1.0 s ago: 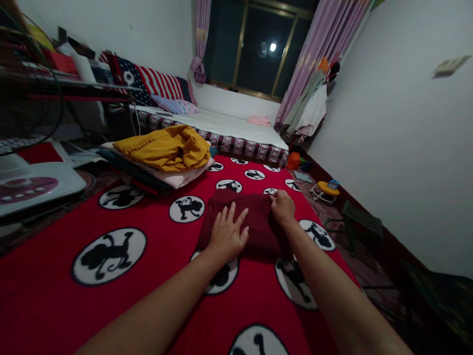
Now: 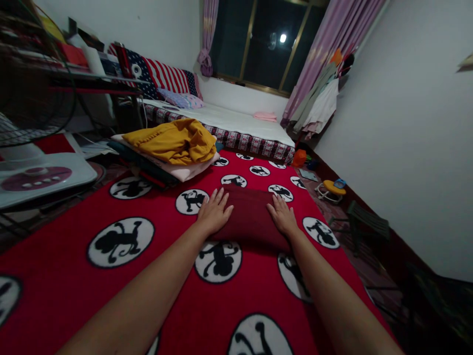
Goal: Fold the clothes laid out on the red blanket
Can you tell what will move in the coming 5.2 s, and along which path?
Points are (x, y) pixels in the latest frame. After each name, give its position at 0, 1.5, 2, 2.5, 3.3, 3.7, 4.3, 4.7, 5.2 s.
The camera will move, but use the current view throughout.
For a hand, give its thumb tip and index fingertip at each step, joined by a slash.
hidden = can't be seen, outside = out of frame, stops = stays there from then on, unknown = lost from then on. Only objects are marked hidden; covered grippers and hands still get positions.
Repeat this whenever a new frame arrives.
maroon zip-neck top: (249, 217) (258, 214) (261, 171) (263, 221) (268, 224) (261, 223) (254, 215) (257, 219) (286, 231)
left hand: (231, 207)/(228, 194) (220, 230)/(219, 220) (209, 214)/(206, 201) (203, 208)/(200, 201) (236, 238)/(242, 226) (230, 225)/(228, 211) (225, 220)/(221, 213) (223, 221)/(222, 214) (239, 217)/(246, 208)

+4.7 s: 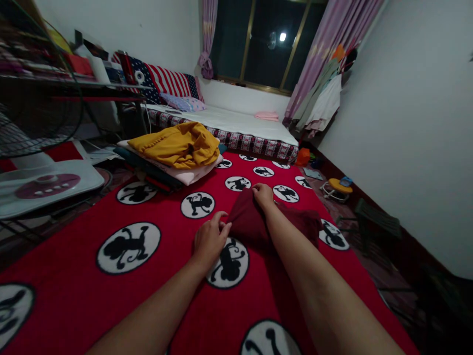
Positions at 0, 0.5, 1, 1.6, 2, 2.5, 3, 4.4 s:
maroon zip-neck top: (262, 221) (293, 234) (269, 223) (271, 222) (275, 227) (289, 153) (276, 175) (276, 175)
left hand: (229, 224)/(227, 217) (245, 221)/(252, 211) (255, 204)/(253, 193) (247, 217)/(241, 199) (252, 222)/(250, 213) (270, 152)/(265, 147) (260, 187)/(255, 176) (169, 150)/(162, 142)
right hand: (254, 189)/(251, 187) (253, 231)/(255, 196) (283, 219)/(285, 210) (296, 229)/(316, 220) (302, 233)/(302, 215) (307, 160)/(312, 154) (294, 189)/(306, 188) (263, 222)/(260, 218)

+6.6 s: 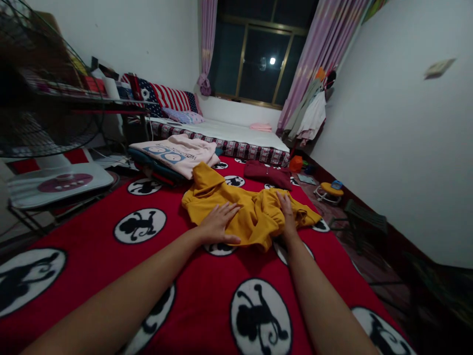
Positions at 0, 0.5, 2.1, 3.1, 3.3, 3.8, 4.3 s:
mustard yellow long-sleeve top: (250, 211) (248, 213) (261, 201) (256, 231) (256, 277) (245, 199) (243, 198)
left hand: (240, 244)/(241, 209) (223, 244)/(232, 211) (217, 173)/(213, 168) (209, 250)/(220, 247) (195, 259)/(208, 258) (220, 218)/(217, 196) (214, 208)/(213, 209)
right hand: (272, 209)/(275, 196) (290, 207)/(286, 206) unknown

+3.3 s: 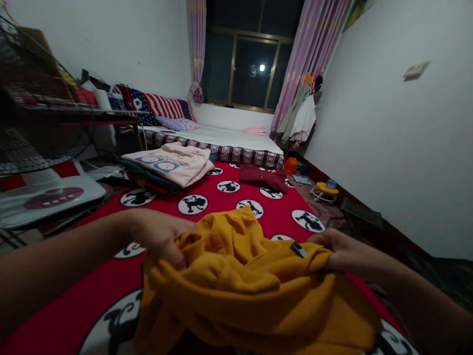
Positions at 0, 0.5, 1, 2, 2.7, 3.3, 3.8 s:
mustard yellow long-sleeve top: (251, 284) (240, 204) (238, 203) (235, 245) (231, 242) (234, 245) (231, 249)
left hand: (188, 270)/(203, 267) (215, 224)/(212, 203) (209, 215)/(209, 216) (217, 219)/(229, 203) unknown
right hand: (305, 264)/(299, 264) (271, 226)/(274, 213) (266, 216)/(259, 212) (269, 236)/(265, 217) (289, 223)/(291, 220) (297, 215)/(296, 211) (280, 218)/(282, 215)

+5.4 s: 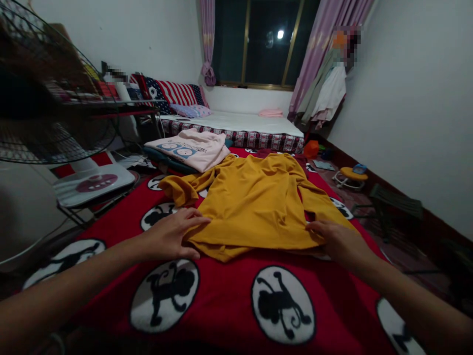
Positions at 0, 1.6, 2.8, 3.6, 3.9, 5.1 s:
mustard yellow long-sleeve top: (255, 202) (261, 217) (261, 218) (261, 216) (267, 219) (267, 219)
right hand: (325, 239)/(306, 226) (336, 255)/(337, 265) (299, 175)/(303, 176) (263, 171)/(264, 171) (243, 171)/(245, 166) (255, 198)/(253, 193)

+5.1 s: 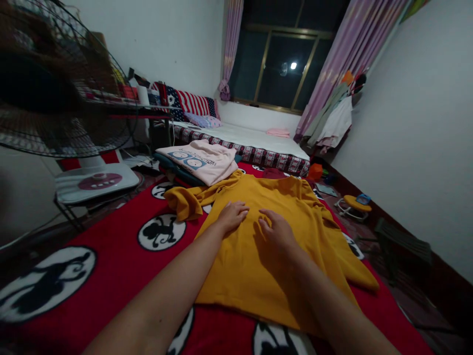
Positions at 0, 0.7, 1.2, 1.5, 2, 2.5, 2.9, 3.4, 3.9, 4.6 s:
mustard yellow long-sleeve top: (273, 247) (272, 237) (283, 238) (282, 245) (281, 248) (289, 247) (290, 245) (284, 247) (289, 246) (280, 231)
left hand: (247, 213)/(251, 211) (190, 202)/(185, 194) (295, 160)/(290, 138) (249, 207)/(248, 192) (196, 266)/(199, 267) (253, 260)/(256, 262) (285, 297)/(275, 301) (266, 224)/(262, 213) stops
right hand: (262, 223)/(259, 216) (251, 225)/(246, 225) (231, 248)/(232, 251) (239, 238)/(235, 239) (262, 213)/(257, 213) (277, 191)/(274, 188) (277, 209)/(274, 205) (291, 207)/(291, 195) (311, 201)/(310, 200) (262, 174)/(263, 176)

